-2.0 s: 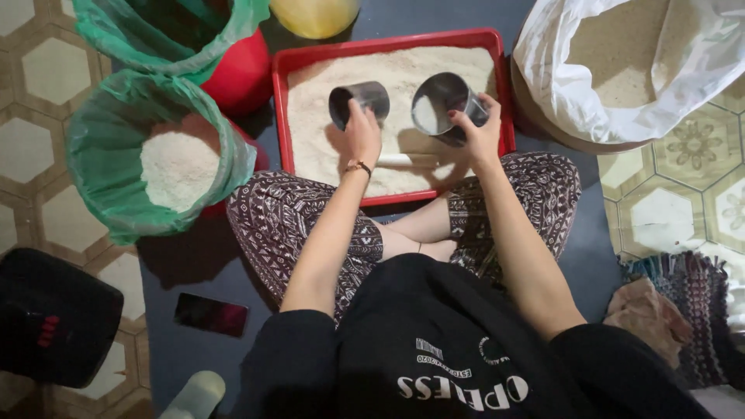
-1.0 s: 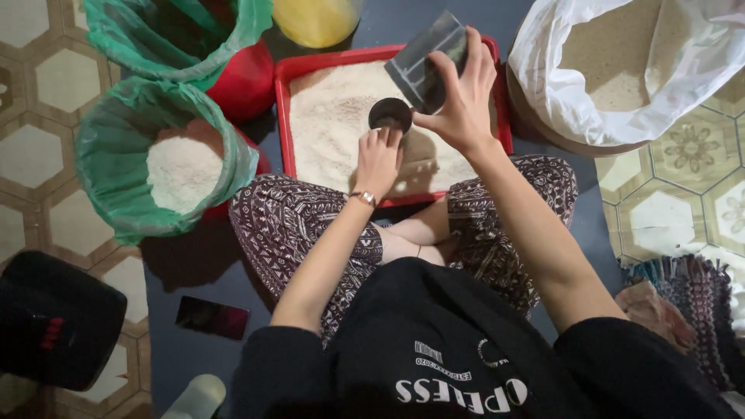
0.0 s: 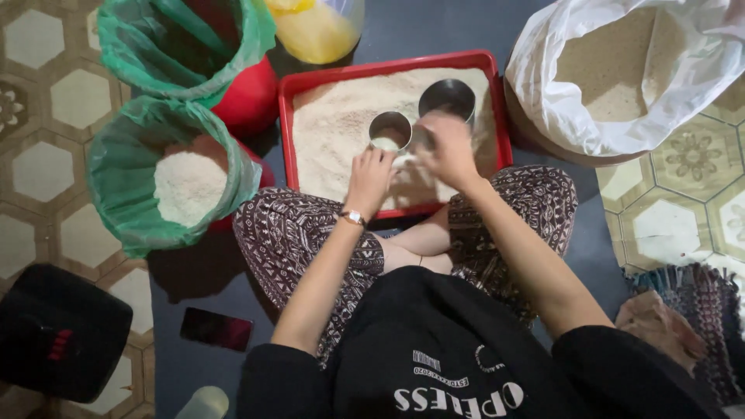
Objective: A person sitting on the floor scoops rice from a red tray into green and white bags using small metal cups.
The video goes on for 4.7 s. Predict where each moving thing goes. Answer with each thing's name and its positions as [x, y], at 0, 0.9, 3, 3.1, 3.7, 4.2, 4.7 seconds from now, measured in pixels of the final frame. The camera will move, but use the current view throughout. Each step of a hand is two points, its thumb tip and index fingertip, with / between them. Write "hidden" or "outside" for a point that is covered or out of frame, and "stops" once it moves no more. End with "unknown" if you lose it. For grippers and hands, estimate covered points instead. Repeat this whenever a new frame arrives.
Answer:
small metal cup: [390, 132] [390, 132] hidden [321, 74] [323, 113] [364, 114] [363, 128]
large metal cup: [447, 105] [447, 105] [447, 105] [447, 105] [446, 104] [430, 108] [444, 102]
white cylindrical leveling stick: [404, 161] [382, 149] [410, 162] stops
left hand: [398, 168]/[397, 153] [355, 137]/[359, 119] [296, 123]/[306, 119] [309, 119]/[315, 110] [330, 116]/[322, 108] [379, 125]/[375, 116] [365, 124]/[357, 118]
right hand: [422, 148]/[422, 122] [404, 153]/[397, 139] unknown

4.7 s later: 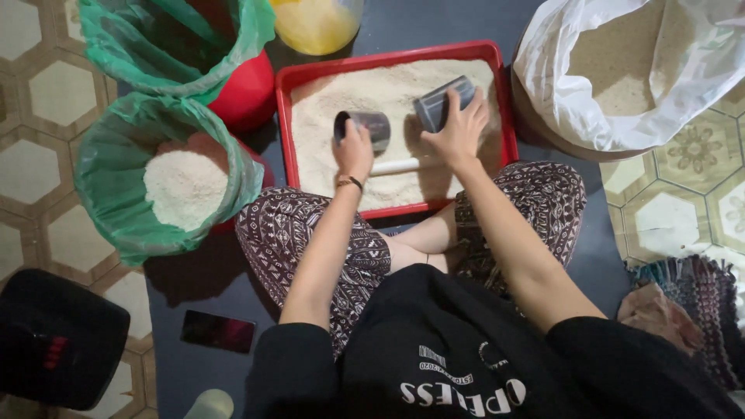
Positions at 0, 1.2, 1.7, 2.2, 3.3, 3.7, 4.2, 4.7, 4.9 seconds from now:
small metal cup: [362, 129] [394, 124] [398, 127] [398, 127] [398, 127] [392, 132] [342, 67] [144, 106] [147, 121]
large metal cup: [445, 105] [454, 83] [444, 54] [459, 104] [448, 106] stops
white cylindrical leveling stick: [405, 165] [405, 165] [405, 165] [420, 162] [382, 146] [416, 166] stops
left hand: [365, 125]/[356, 119] [407, 142]/[406, 133] [348, 146]/[347, 141] [393, 172]/[389, 162] [366, 132]/[360, 126] [387, 154]/[385, 149] [339, 118]/[330, 110] [344, 116]/[347, 116] [333, 115]/[342, 115]
right hand: [423, 133]/[448, 89] [433, 121]/[459, 68] [427, 103]/[449, 44] [473, 100]/[490, 96] [401, 159]/[401, 148] [405, 164]/[416, 130] [353, 107]/[344, 33] [152, 65]/[81, 79] [142, 96]/[79, 90]

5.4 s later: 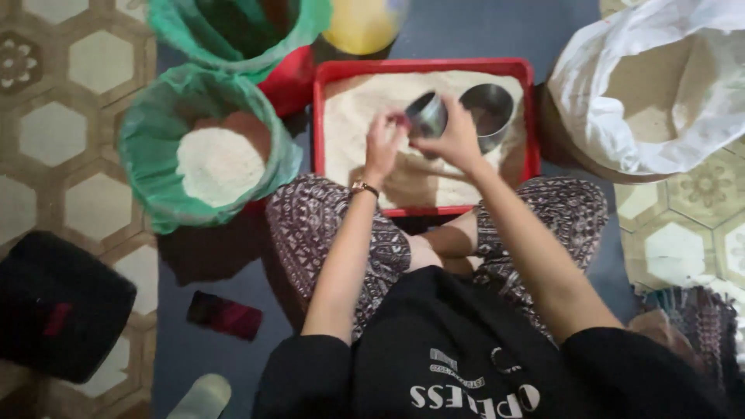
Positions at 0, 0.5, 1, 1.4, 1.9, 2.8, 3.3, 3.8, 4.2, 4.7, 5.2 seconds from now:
small metal cup: [426, 115] [357, 130] [378, 129] [391, 123] [411, 121] [427, 128] [431, 118] [425, 127] stops
large metal cup: [487, 114] [490, 117] [464, 108] [462, 110] [463, 117] [507, 96] [491, 62] [496, 85] [493, 112] stops
white cylindrical leveling stick: [438, 170] [438, 170] [438, 170] [438, 170] [438, 170] [438, 170] [438, 170] [438, 170] [440, 172] [424, 159] [423, 95]
left hand: [405, 131]/[402, 118] [363, 131]/[353, 127] [389, 128]/[385, 124] [390, 122]/[387, 118] [423, 127]/[420, 125] [436, 148]/[436, 141] [432, 139]/[432, 132] [415, 138]/[413, 132] [401, 161]/[398, 164] [404, 153]/[402, 151] [357, 120]/[351, 121]
right hand: [412, 143]/[437, 96] [492, 117]/[519, 112] [445, 121]/[489, 97] [435, 112]/[474, 89] [439, 128]/[469, 102] [470, 112]/[499, 73] [447, 99]/[466, 51] [506, 78]/[519, 69] [487, 128]/[510, 123] [433, 179]/[433, 160] [419, 108]/[428, 96]

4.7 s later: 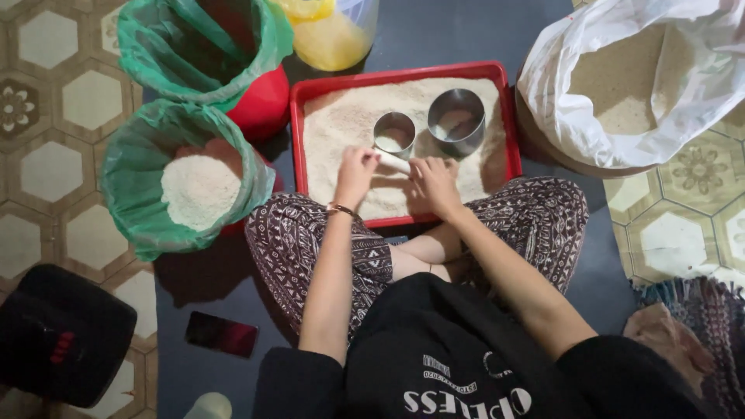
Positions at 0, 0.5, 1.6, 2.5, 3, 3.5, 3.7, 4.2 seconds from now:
small metal cup: [393, 135] [393, 135] [392, 138] [155, 141] [126, 158] [390, 119] [398, 135] [349, 129]
large metal cup: [456, 121] [456, 121] [456, 121] [456, 121] [456, 121] [456, 121] [456, 121] [454, 106]
white cylindrical leveling stick: [397, 163] [385, 100] [418, 166] stops
left hand: [379, 158]/[378, 156] [331, 129]/[326, 130] [374, 147]/[373, 124] [381, 142]/[386, 139] [367, 140]/[374, 139] [360, 133]/[360, 120] [391, 139]/[385, 138] [349, 131]/[344, 135]
right hand: [412, 180]/[409, 161] [388, 112]/[396, 99] [401, 170]/[415, 113] [218, 115]/[128, 94] [173, 103]/[92, 107] [382, 146]/[403, 95] [395, 159]/[409, 114] [449, 117]/[481, 97]

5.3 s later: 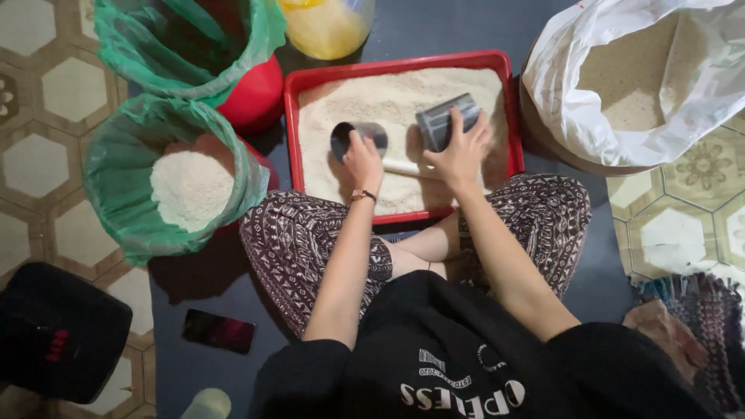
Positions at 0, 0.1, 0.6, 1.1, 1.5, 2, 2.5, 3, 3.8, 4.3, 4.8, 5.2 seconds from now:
small metal cup: [359, 140] [370, 136] [375, 116] [396, 132] [393, 140] [393, 140] [393, 140] [393, 140] [393, 140] [377, 147] [385, 142] [391, 139]
large metal cup: [449, 121] [439, 121] [457, 114] [459, 111] [433, 77] [453, 96] [454, 111] stops
white cylindrical leveling stick: [410, 171] [410, 171] [410, 171] [410, 171] [410, 171] [410, 171] [401, 167] [416, 124] [401, 125] [405, 126] [407, 127] [394, 106]
left hand: [368, 138]/[363, 133] [381, 137]/[376, 132] [399, 126]/[394, 118] [415, 146]/[413, 141] [376, 158]/[370, 152] [388, 169]/[375, 168] [384, 163]/[382, 166] [346, 142]/[353, 144] [350, 141]/[357, 146] [369, 159]/[358, 146] [377, 155]/[368, 135] [379, 149]/[372, 134]
right hand: [427, 151]/[454, 108] [418, 151]/[445, 107] [444, 126]/[488, 101] [434, 134]/[479, 93] [422, 126]/[434, 70] [448, 103]/[484, 87] [411, 174]/[413, 151] [414, 133]/[408, 114] [406, 144]/[402, 118] [413, 138]/[411, 125] [414, 142]/[418, 125] [405, 127]/[405, 105]

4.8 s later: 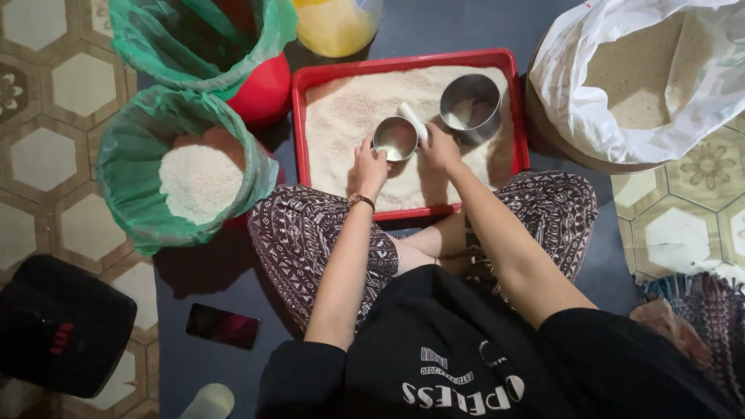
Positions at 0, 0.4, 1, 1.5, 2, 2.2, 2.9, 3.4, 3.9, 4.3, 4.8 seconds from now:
small metal cup: [395, 139] [400, 136] [406, 136] [401, 133] [271, 104] [178, 119] [299, 74] [354, 133] [353, 139] [370, 134] [389, 129]
large metal cup: [470, 108] [470, 108] [470, 108] [470, 108] [470, 108] [470, 108] [470, 108] [457, 111] [448, 115] [459, 106] [458, 130]
white cylindrical leveling stick: [416, 125] [404, 102] [406, 163] [421, 169] stops
left hand: [386, 152]/[376, 132] [387, 146]/[381, 131] [372, 133]/[368, 134] [380, 143]/[379, 131] [298, 133]/[311, 128] [307, 129]/[320, 125] [304, 126]/[303, 114] [361, 138]/[348, 126] [367, 136]/[356, 129] [379, 131]/[369, 124] [398, 127]/[382, 118]
right hand: [422, 140]/[426, 123] [415, 124]/[415, 102] [419, 175]/[412, 158] [410, 167]/[424, 123] [302, 134]/[255, 66] [216, 98]/[132, 87] [316, 115]/[305, 45] [453, 115]/[467, 91] [440, 123]/[475, 95] [436, 131]/[463, 91] [447, 139]/[485, 113]

